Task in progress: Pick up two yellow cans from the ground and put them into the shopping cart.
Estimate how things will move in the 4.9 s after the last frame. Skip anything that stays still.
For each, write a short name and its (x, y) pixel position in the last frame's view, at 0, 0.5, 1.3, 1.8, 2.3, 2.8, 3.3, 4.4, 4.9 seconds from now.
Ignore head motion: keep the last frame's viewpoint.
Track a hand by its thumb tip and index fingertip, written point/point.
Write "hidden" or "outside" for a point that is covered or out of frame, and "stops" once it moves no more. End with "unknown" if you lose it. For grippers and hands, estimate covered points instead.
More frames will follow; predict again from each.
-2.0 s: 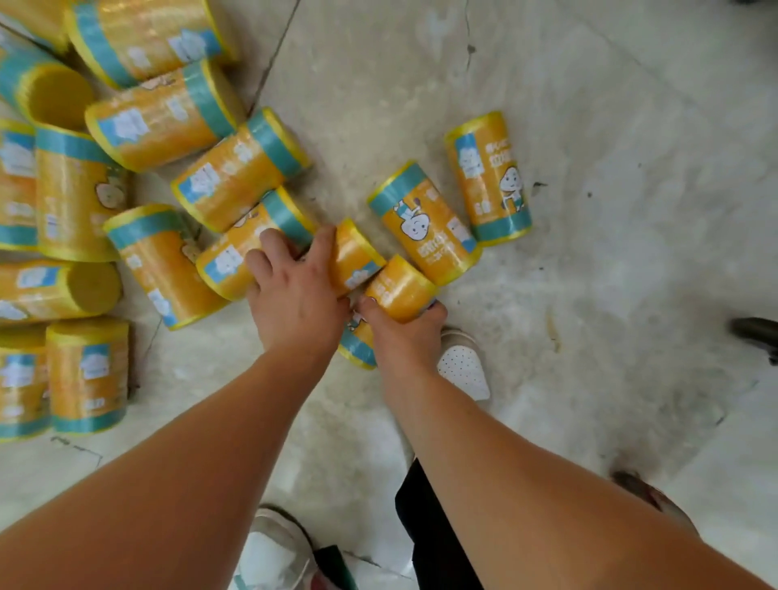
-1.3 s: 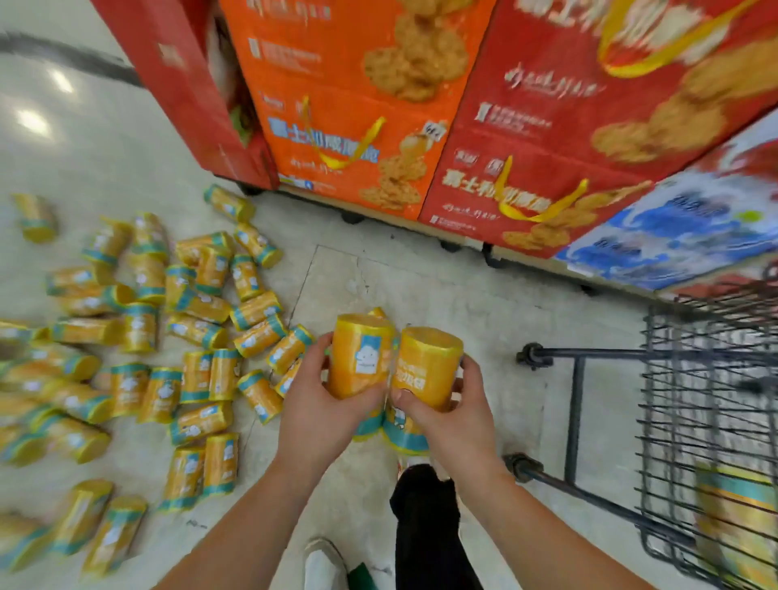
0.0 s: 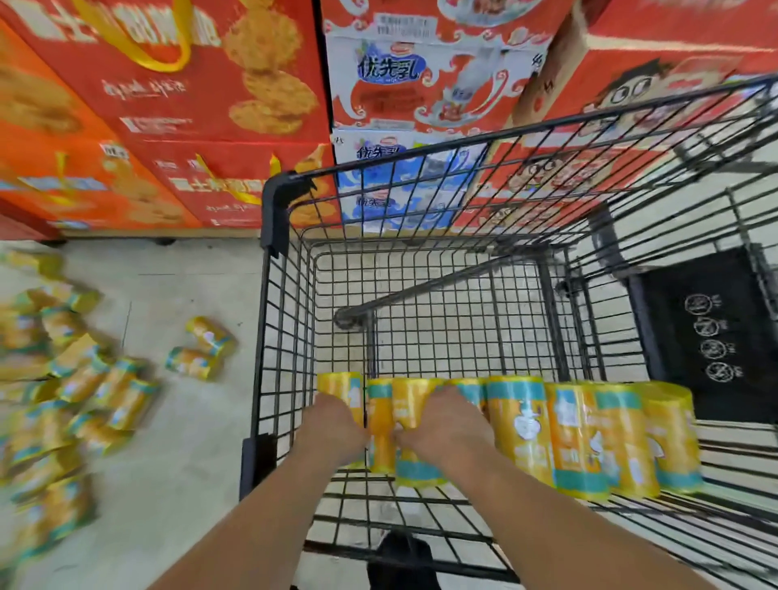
black wire shopping cart: (498, 341) (498, 341) (498, 341) (498, 341) (498, 341) (498, 341) (498, 341) (633, 365) (613, 373)
yellow can with teal band: (342, 408) (316, 437) stops
yellow can with teal band: (418, 426) (409, 446) stops
yellow can with teal band: (192, 362) (192, 362) (192, 362) (188, 362) (154, 354) outside (190, 354) (355, 453) (355, 453)
yellow can with teal band: (210, 336) (210, 336) (210, 336) (206, 334) (180, 334) (24, 281) (316, 363) (459, 469) (459, 469)
left hand: (379, 421)/(350, 421) (286, 333)/(274, 293) (58, 353)/(63, 370) (189, 356)/(178, 374) (164, 345)/(150, 350) outside (240, 369)/(202, 309) outside/(411, 495) outside/(370, 558)
right hand: (392, 425)/(437, 399) (331, 320)/(376, 291) (98, 330)/(116, 314) (197, 344)/(216, 318) (166, 343)/(187, 319) outside/(50, 251) (268, 368)/(342, 311) outside/(589, 471) outside/(569, 570)

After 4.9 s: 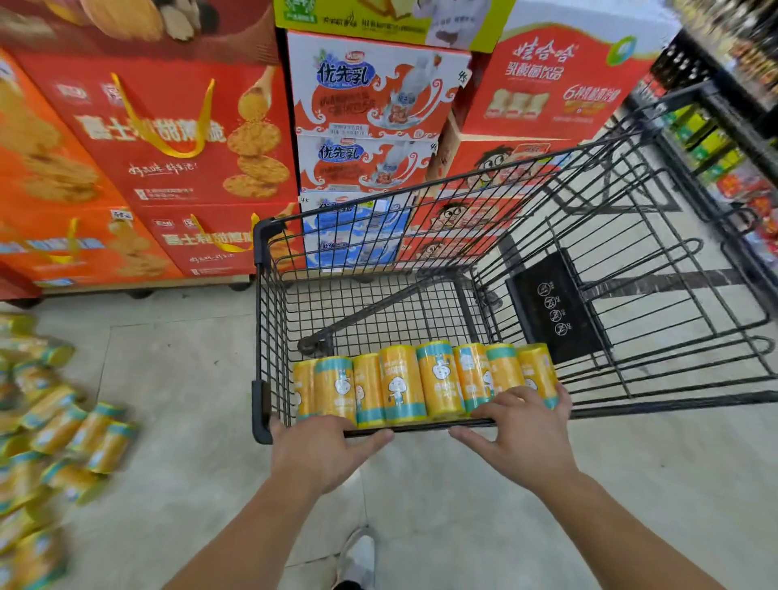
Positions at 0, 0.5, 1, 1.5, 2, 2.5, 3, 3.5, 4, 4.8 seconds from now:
black wire shopping cart: (474, 298) (431, 310) (341, 317) (346, 333) (337, 356) stops
yellow can with teal band: (38, 561) (38, 561) (38, 561) (38, 561) (38, 561) (38, 561) (34, 560) outside outside outside
left hand: (391, 428)/(357, 443) (240, 506)/(219, 515) outside outside outside outside outside outside outside (31, 448)/(8, 423)
right hand: (452, 425)/(476, 426) (314, 494)/(363, 473) outside/(174, 546) outside/(112, 586) outside outside (13, 577)/(60, 537) outside outside (19, 453)/(96, 383)

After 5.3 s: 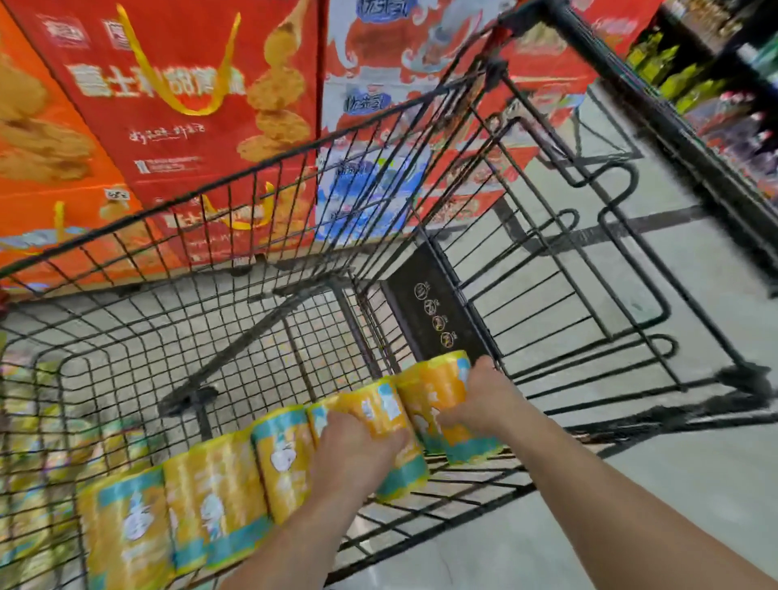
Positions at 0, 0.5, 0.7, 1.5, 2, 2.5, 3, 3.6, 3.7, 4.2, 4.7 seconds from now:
yellow can with teal band: (383, 432) (330, 426) (267, 479) hidden hidden hidden hidden hidden hidden hidden hidden
yellow can with teal band: outside outside outside outside outside outside outside hidden hidden (194, 461) (317, 461)
yellow can with teal band: outside outside outside outside outside outside outside hidden hidden (283, 446) (381, 434)
left hand: (416, 423)/(366, 423) (379, 425)/(353, 410) (242, 434)/(229, 424) outside outside outside outside unknown
right hand: (438, 417)/(472, 375) (435, 381)/(459, 358) (294, 350)/(326, 322) outside outside outside outside unknown

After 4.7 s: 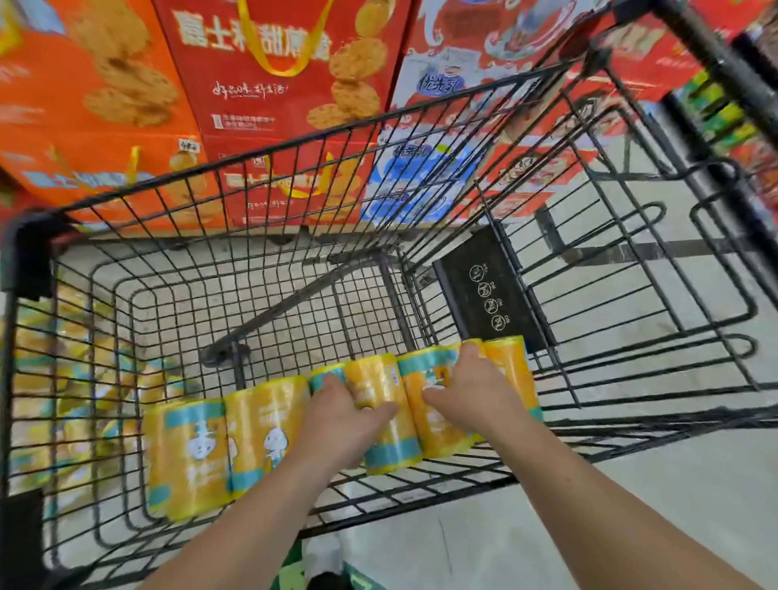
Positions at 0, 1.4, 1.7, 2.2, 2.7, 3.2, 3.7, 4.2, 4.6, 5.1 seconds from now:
yellow can with teal band: outside outside outside outside outside outside outside (200, 456) (167, 463) outside
yellow can with teal band: outside outside outside outside outside outside (53, 365) (322, 423) (310, 414) (328, 424)
left hand: (399, 398)/(356, 392) outside outside outside outside outside outside (242, 450)/(191, 429) (201, 458)/(169, 417) outside
right hand: (423, 388)/(457, 360) outside outside outside outside outside outside/(55, 307) (282, 434)/(337, 395) (255, 429)/(306, 355) outside

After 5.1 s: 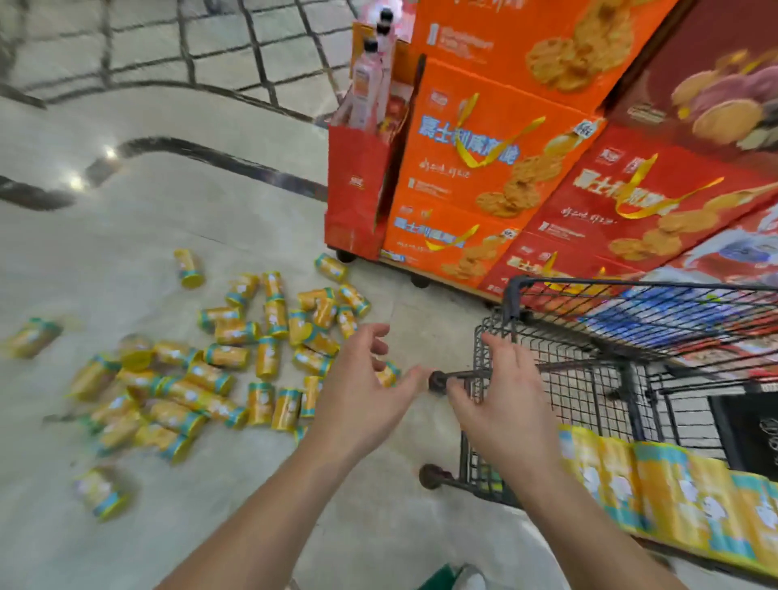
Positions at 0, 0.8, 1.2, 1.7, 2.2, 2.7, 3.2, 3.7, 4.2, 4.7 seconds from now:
yellow can with teal band: (361, 413) (361, 413) (359, 411) (352, 414) (301, 376) (587, 378) (636, 483) (641, 481) hidden hidden
yellow can with teal band: (388, 397) (388, 397) (390, 398) (385, 401) (382, 360) (688, 401) outside outside hidden hidden
left hand: (430, 365)/(393, 327) (353, 413)/(334, 407) (370, 412)/(353, 412) (362, 413)/(345, 407) (319, 374)/(292, 354) (618, 381)/(576, 352) (663, 492)/(625, 473) (695, 490)/(616, 470) (544, 383)/(500, 352) (273, 368)/(246, 356)
right hand: (451, 377)/(479, 335) (378, 400)/(400, 402) (382, 397)/(404, 401) (375, 401)/(396, 397) (366, 367)/(406, 337) (657, 408)/(713, 369) outside outside (605, 398)/(634, 367) (309, 380)/(335, 354)

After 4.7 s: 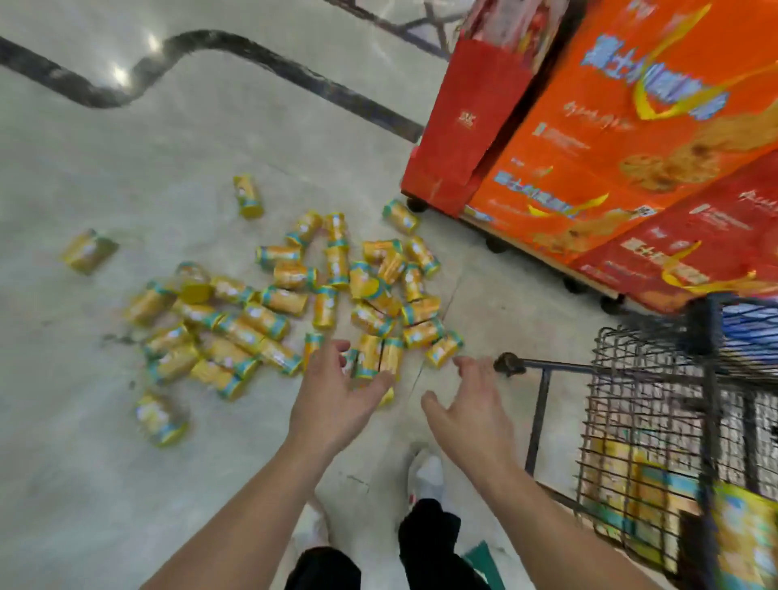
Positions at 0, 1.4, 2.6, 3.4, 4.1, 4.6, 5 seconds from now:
yellow can with teal band: hidden (372, 385) outside outside hidden hidden hidden
yellow can with teal band: (390, 358) (422, 345) outside outside hidden hidden hidden
left hand: (391, 371)/(351, 344) (387, 397)/(368, 376) outside outside (463, 349)/(420, 324) (416, 335)/(400, 315) (430, 343)/(419, 327)
right hand: (428, 388)/(456, 356) (411, 347)/(433, 336) outside outside (531, 359)/(547, 343) (444, 350)/(460, 353) (436, 344)/(460, 353)

